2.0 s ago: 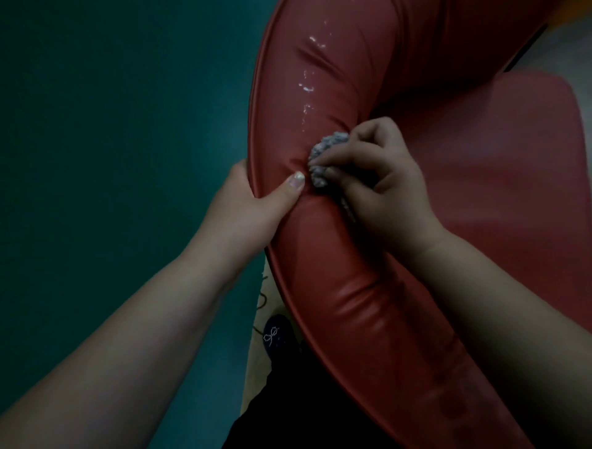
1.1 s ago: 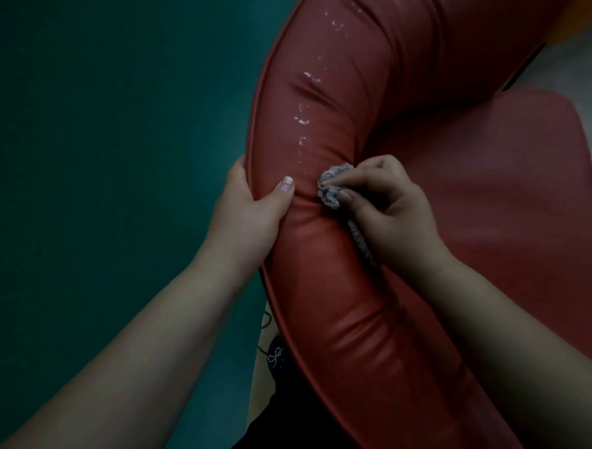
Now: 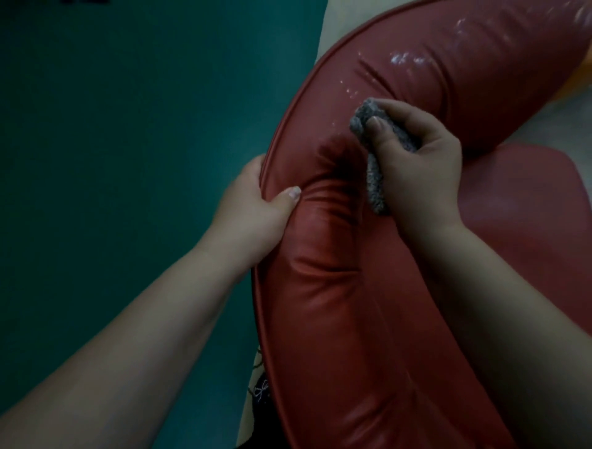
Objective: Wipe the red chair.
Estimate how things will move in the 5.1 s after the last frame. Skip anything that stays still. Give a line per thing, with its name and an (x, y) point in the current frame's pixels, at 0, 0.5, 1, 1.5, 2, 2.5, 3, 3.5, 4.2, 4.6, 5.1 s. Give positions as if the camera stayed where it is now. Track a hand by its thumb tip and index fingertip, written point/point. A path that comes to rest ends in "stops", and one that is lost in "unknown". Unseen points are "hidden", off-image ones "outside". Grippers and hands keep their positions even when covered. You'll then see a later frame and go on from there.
small gray cleaning cloth: (374, 137) (325, 112) (372, 82) (376, 64) (363, 42) (376, 36) (447, 29) (485, 15) (464, 49) (440, 76) (437, 54)
left hand: (295, 189)/(284, 158) (303, 163)/(291, 146) (332, 128)/(312, 63) (352, 109)/(338, 32) (359, 98)/(350, 23) (349, 86)/(360, 28) (360, 57)/outside (421, 38)/outside (431, 35)/outside (443, 35)/outside (445, 39)/outside
right hand: (370, 120)/(375, 100) (324, 116)/(328, 92) (366, 77)/(374, 51) (379, 60)/(383, 38) (366, 34)/(370, 20) (382, 32)/(386, 14) (443, 25)/(457, 12) (485, 12)/(498, 0) (463, 48)/(480, 32) (436, 77)/(443, 62) (429, 55)/(440, 44)

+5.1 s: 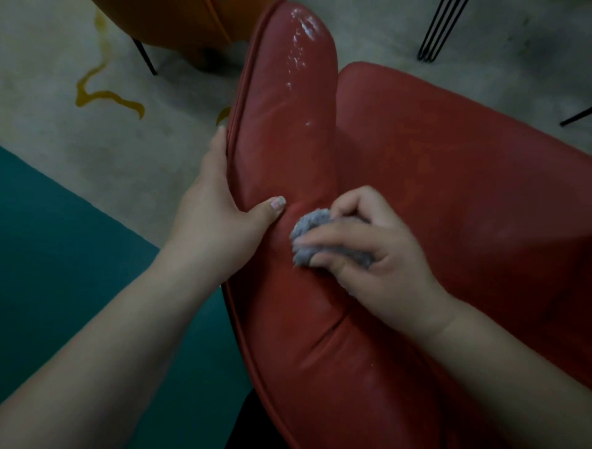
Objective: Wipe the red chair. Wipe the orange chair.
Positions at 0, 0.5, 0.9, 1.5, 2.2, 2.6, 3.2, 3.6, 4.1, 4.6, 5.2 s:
small gray cleaning cloth: (320, 237) (346, 235) (339, 181) (285, 71) (294, 35) (296, 38) (306, 56) (303, 92) (304, 130) (324, 156) outside
left hand: (282, 196)/(229, 116) (283, 195)/(223, 118) (288, 152)/(231, 88) (285, 103)/(245, 48) (286, 99)/(247, 48) (283, 86)/(246, 47) (282, 107)/(251, 33) (271, 105)/(248, 37) (253, 106)/(242, 44) (255, 89)/(239, 46) outside/(9, 24)
right hand: (316, 245)/(309, 226) (334, 240)/(332, 214) (330, 183)/(327, 161) (281, 68)/(279, 44) (287, 34)/(279, 5) (290, 49)/(281, 22) (305, 59)/(293, 31) (298, 101)/(287, 79) (300, 141)/(290, 112) (315, 162)/(305, 139) outside

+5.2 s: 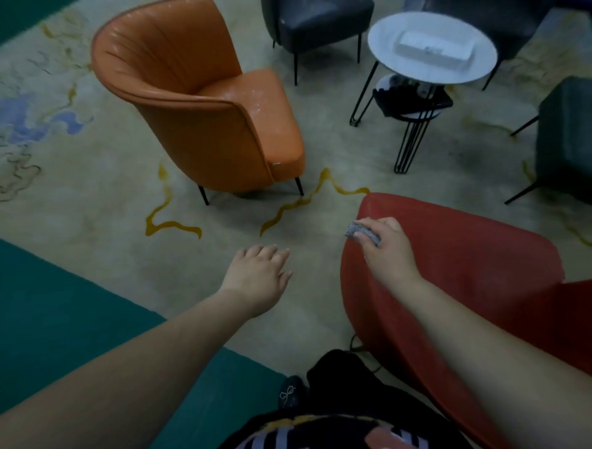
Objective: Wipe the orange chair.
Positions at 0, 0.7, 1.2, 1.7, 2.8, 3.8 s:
small gray cleaning cloth: (362, 232) (326, 153) (336, 105) (345, 60) (271, 18) (211, 82)
left hand: (290, 267)/(287, 244) (270, 169)/(266, 156) (282, 105)/(280, 97) (299, 65)/(296, 59) (253, 57)/(241, 60) (225, 109)/(213, 117)
right hand: (356, 235)/(355, 223) (323, 152)/(322, 148) (332, 105)/(333, 102) (342, 57)/(343, 57) (270, 22)/(267, 18) (213, 83)/(206, 85)

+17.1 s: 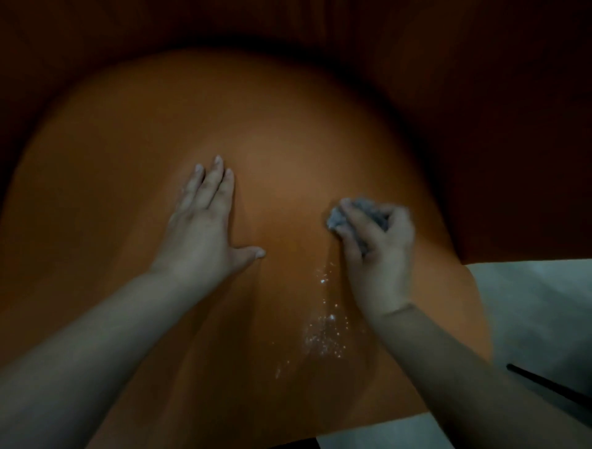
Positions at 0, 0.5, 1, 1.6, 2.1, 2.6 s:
small gray cleaning cloth: hidden hidden (325, 281) (306, 341) (215, 379) (234, 333)

